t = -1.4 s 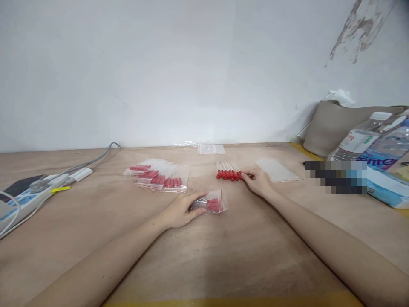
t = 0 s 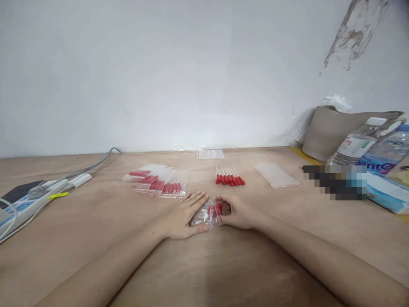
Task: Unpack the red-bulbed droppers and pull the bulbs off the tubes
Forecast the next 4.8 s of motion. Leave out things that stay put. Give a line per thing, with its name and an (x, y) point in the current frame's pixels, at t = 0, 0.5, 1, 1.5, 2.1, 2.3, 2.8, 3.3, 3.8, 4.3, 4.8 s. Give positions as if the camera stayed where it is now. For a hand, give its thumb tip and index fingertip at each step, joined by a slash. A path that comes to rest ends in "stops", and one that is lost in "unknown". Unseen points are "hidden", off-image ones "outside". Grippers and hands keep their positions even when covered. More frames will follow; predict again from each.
bunch of red-bulbed droppers: (212, 210) (218, 206) (226, 199) (240, 196) (241, 172) (240, 176) (239, 177) (239, 177) hidden hidden hidden
red-bulbed dropper: hidden (216, 210) (226, 204) (235, 208) (235, 208) (235, 208) (236, 209) (252, 165) (240, 175) stops
right hand: (216, 221)/(214, 209) (224, 211)/(222, 205) (233, 194)/(231, 191) (247, 191)/(244, 191) (244, 176)/(239, 173) (241, 182)/(236, 177) (246, 216)/(244, 208) (252, 166)/(256, 170) (239, 177)/(241, 175) (248, 179)/(242, 175) (247, 177)/(243, 175)

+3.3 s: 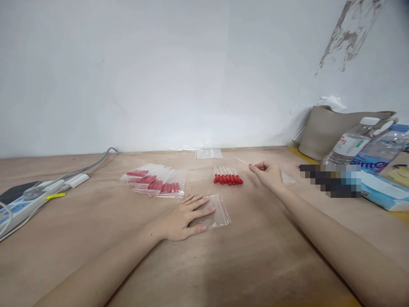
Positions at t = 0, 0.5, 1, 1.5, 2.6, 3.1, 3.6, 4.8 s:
clear zip bag: (208, 211) (209, 212) (209, 213) hidden (209, 216) (269, 144) (270, 171) (271, 173)
red-bulbed dropper: (249, 165) (238, 174) stops
clear zip bag: (173, 182) (173, 182) (173, 182) (173, 182) (173, 182) (173, 183) (175, 183) (187, 192)
right hand: (250, 166)/(253, 169) (236, 176)/(238, 174) (245, 178)/(239, 175) (244, 176)/(241, 174) (225, 223)/(223, 204) (280, 150)/(279, 150) (264, 164)/(264, 168) (201, 198)/(199, 202)

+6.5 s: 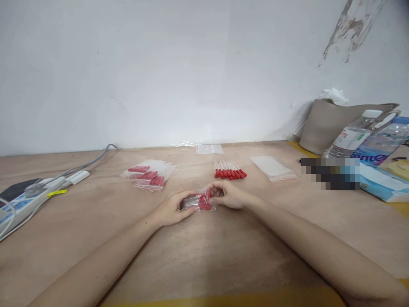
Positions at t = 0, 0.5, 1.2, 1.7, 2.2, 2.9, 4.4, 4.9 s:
bunch of red-bulbed droppers: (201, 197) (210, 195) (224, 173) (211, 166) (211, 172) stops
pair of red-bulbed droppers: (199, 206) (199, 205) (198, 204) (198, 205) (198, 205) hidden (213, 198) (237, 162)
right hand: (208, 203)/(207, 198) (218, 194)/(216, 191) (235, 169)/(230, 161) (210, 169)/(205, 167) (211, 177)/(209, 172) unknown

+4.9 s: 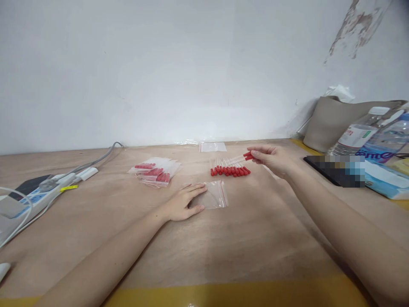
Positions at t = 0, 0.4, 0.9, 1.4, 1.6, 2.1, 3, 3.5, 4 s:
clear zip bag: (208, 195) (206, 197) (206, 197) (204, 205) (219, 201) (273, 162) (276, 163) stops
pair of red-bulbed droppers: (242, 159) (208, 166) (202, 170) (200, 169) (206, 170) stops
left hand: (203, 208)/(208, 189) (202, 209)/(207, 190) (201, 211)/(207, 191) (196, 174)/(197, 166) (206, 172)/(205, 166) (209, 173)/(208, 169) (152, 169)/(152, 170) (148, 167)/(146, 170) unknown
right hand: (249, 153)/(246, 150) (209, 164)/(204, 162) (211, 170)/(210, 174) (216, 193)/(222, 189) (223, 183)/(229, 178) (286, 162)/(288, 160) (229, 194)/(225, 191) stops

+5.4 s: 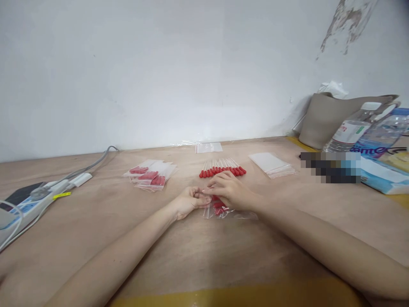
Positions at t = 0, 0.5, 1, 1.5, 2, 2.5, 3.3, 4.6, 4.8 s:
clear zip bag: (227, 207) (222, 205) (222, 209) (219, 199) (219, 199) (222, 198) (221, 197) (219, 200) (218, 199)
bunch of red-bulbed droppers: hidden hidden hidden (218, 202) (220, 202) (218, 202) (210, 201) (198, 169) (199, 170)
left hand: (214, 201)/(210, 193) (213, 197)/(210, 196) (213, 194)/(208, 198) (205, 194)/(209, 194) (209, 201)/(209, 199) (212, 207)/(212, 201) (209, 197)/(207, 191) (192, 173)/(200, 167) (197, 177)/(202, 170)
right hand: (215, 193)/(205, 194) (212, 192)/(207, 195) (211, 194)/(210, 197) (225, 204)/(226, 197) (229, 202)/(229, 199) (230, 200)/(229, 198) (230, 201)/(230, 194) (234, 202)/(233, 195) (234, 202)/(233, 195)

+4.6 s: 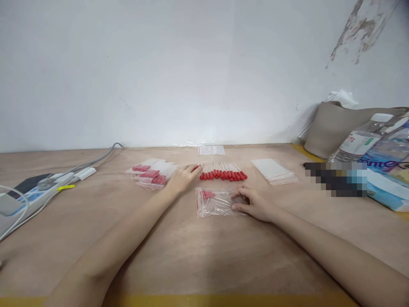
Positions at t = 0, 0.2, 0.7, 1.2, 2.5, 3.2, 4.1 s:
pair of red-bulbed droppers: (213, 197) (213, 197) (213, 197) (213, 197) (191, 188) (204, 163) (198, 171)
left hand: (193, 174)/(201, 169) (197, 179)/(203, 171) (196, 180)/(194, 172) (202, 200)/(206, 192) (186, 186)/(188, 179) (204, 166)/(207, 163) (203, 190)/(209, 183)
right hand: (233, 207)/(232, 200) (233, 207)/(232, 199) (234, 208)/(233, 200) (234, 208)/(228, 193) stops

